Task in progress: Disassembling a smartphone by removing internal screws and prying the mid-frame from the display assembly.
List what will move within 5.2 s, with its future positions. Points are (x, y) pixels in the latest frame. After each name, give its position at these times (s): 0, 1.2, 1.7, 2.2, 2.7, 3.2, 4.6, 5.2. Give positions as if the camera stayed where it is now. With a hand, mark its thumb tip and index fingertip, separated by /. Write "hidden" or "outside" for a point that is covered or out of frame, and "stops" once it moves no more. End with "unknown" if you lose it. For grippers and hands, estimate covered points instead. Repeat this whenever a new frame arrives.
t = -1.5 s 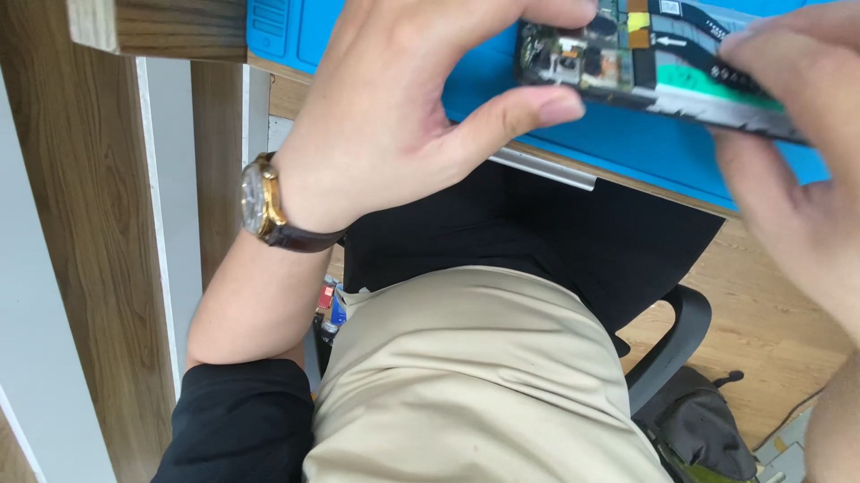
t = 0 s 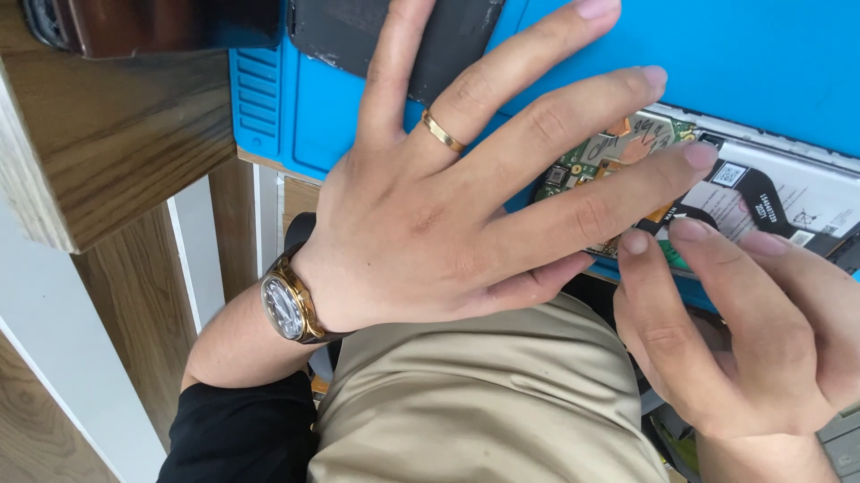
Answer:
left hand: (619, 203)/(693, 152) (695, 183)/(684, 178) (679, 249)/(707, 196) (693, 231)/(714, 149) (710, 273)/(723, 143) (690, 243)/(710, 154) unknown
right hand: (652, 259)/(628, 237) (590, 264)/(657, 217) (612, 274)/(669, 217) (599, 282)/(700, 172) (607, 284)/(686, 181) (621, 283)/(700, 186) unknown

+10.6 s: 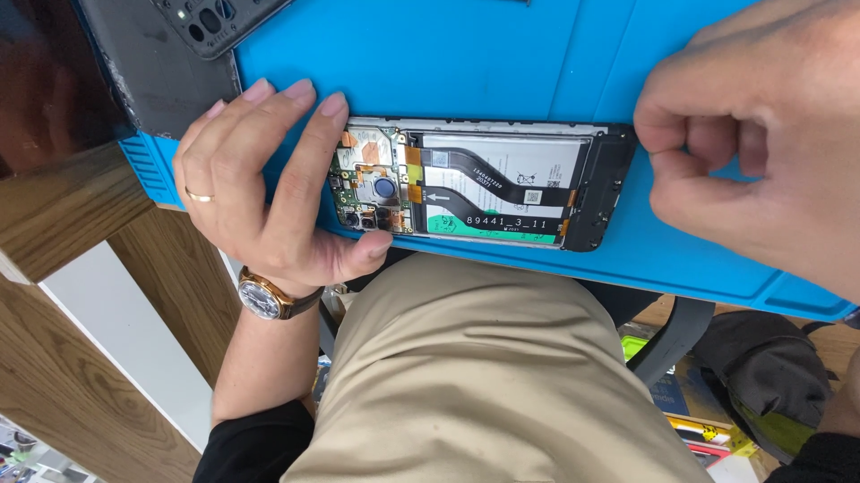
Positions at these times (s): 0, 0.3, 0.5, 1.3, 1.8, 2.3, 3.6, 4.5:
left hand: (382, 249)/(340, 110) (385, 246)/(341, 107) (382, 245)/(343, 108) (393, 250)/(344, 115) (412, 269)/(365, 132) (432, 282)/(382, 126) (410, 255)/(363, 117) (417, 277)/(372, 137)

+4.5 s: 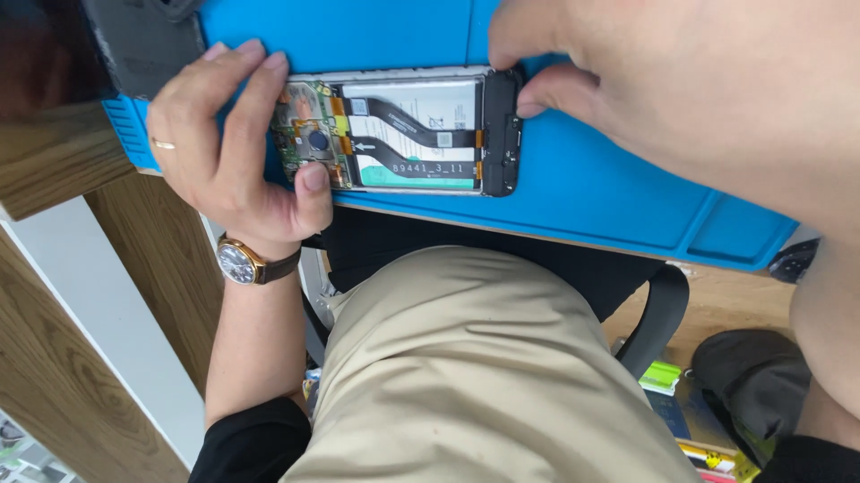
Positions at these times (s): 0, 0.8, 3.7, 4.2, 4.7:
opened smartphone with exposed battery and circuit board: (396, 131) (376, 122) stops
black plastic mid-frame with camera cutouts: hidden hidden (412, 271) (458, 314) (406, 356)
left hand: (313, 177)/(283, 63) (251, 207)/(175, 65) (302, 302)/(260, 328) (353, 344)/(300, 397) (235, 308)/(218, 411)
right hand: (523, 98)/(511, 44) (522, 235)/(442, 208) (713, 368)/(671, 319) (432, 306)/(406, 251) (439, 341)/(413, 278)

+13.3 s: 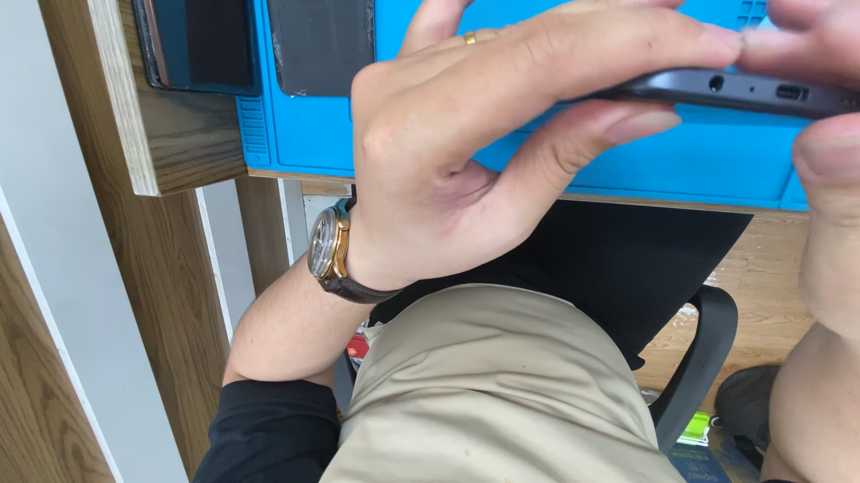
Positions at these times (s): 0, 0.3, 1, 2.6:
opened smartphone with exposed battery and circuit board: (752, 99) (718, 70) (604, 116) (647, 66)
black plastic mid-frame with camera cutouts: (752, 83) (718, 38) (603, 104) (647, 60)
left hand: (621, 83)/(628, 20) (611, 79)/(619, 10) (509, 130)/(543, 114) (606, 63)/(604, 66)

